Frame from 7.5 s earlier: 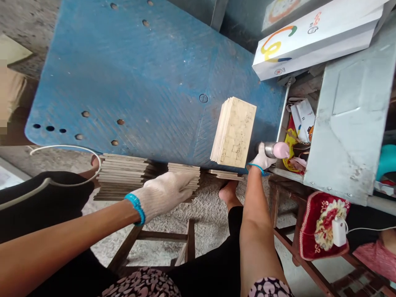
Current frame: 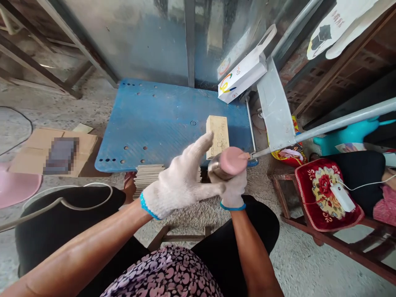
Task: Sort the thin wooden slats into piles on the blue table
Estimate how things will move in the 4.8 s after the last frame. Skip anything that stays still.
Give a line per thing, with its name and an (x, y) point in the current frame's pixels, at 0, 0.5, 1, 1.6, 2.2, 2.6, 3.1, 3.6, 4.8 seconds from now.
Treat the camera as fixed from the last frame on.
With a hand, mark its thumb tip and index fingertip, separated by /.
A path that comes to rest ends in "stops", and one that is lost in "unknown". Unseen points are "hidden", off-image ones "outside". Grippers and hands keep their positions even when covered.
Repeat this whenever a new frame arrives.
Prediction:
steel bottle with pink cap: (239, 151) (247, 137) stops
pale wooden slat: hidden hidden hidden hidden (220, 170) (220, 169) (220, 174) (233, 169) (221, 136)
left hand: (223, 187)/(211, 135) (184, 221)/(189, 208) (187, 209)/(188, 202) (191, 207)/(193, 198) (189, 210)/(191, 199) (189, 210)/(191, 199) (194, 205)/(197, 193) (215, 185)/(221, 177) (213, 139)/(213, 137)

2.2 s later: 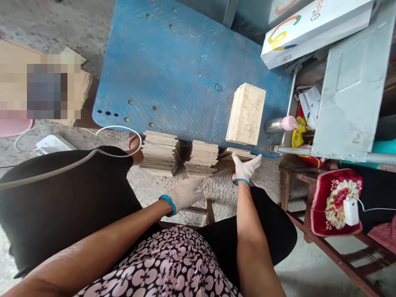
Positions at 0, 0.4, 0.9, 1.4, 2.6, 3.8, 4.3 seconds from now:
pale wooden slat: (238, 155) (238, 153) (241, 162) (269, 172) (249, 115) stops
left hand: (200, 193)/(202, 179) (200, 193)/(202, 180) (207, 191)/(210, 177) (243, 185)/(249, 174) (243, 117)/(242, 115) (235, 138)/(233, 114) (223, 171)/(225, 155)
right hand: (233, 155)/(261, 155) (231, 153)/(256, 151) (241, 161)/(268, 158) (269, 177)/(308, 159) (261, 116)/(257, 118) (259, 117)/(262, 116) (249, 159)/(248, 154)

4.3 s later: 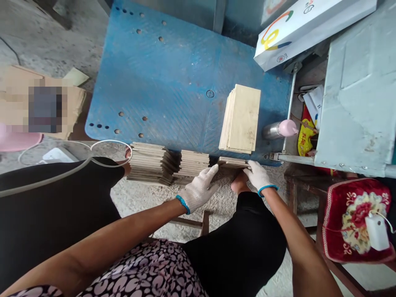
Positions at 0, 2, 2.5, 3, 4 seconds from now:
dark-stained wooden slat: (234, 166) (246, 119) stops
right hand: (247, 169)/(246, 163) (256, 124)/(255, 125) (251, 126)/(250, 124) (253, 127)/(255, 125) (241, 176)/(240, 174)

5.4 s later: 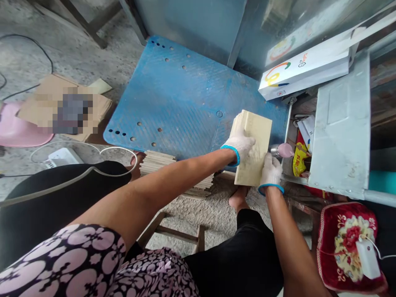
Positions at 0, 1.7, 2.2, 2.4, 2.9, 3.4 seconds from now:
pale wooden slat: (254, 149) (249, 137) stops
pale wooden slat: hidden hidden (233, 176) (236, 184) (222, 194) (219, 171)
left hand: (252, 141)/(249, 139) (232, 156)/(225, 137) (201, 188)/(207, 178) (208, 182)/(213, 172) (213, 197)/(207, 198) (211, 169)/(208, 172)
right hand: (268, 153)/(261, 160) (267, 157)/(263, 155) (239, 180)/(236, 178) (246, 186)/(243, 185) (246, 179)/(249, 173) (198, 188)/(229, 164)

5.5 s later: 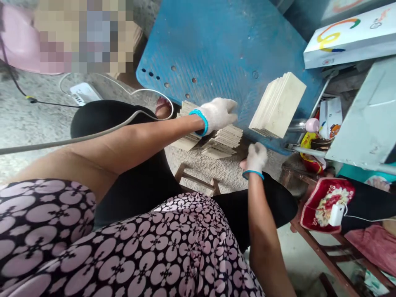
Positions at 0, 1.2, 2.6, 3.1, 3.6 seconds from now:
pale wooden slat: hidden (215, 157) (229, 117) (242, 83) (239, 91)
left hand: (234, 118)/(235, 112) (214, 149)/(210, 146) (225, 99)/(220, 106) (239, 68)/(235, 78) (236, 79)/(233, 86)
right hand: (252, 145)/(253, 144) (217, 160)/(219, 160) (275, 109)/(273, 115) (310, 99)/(305, 106) (309, 94)/(302, 98)

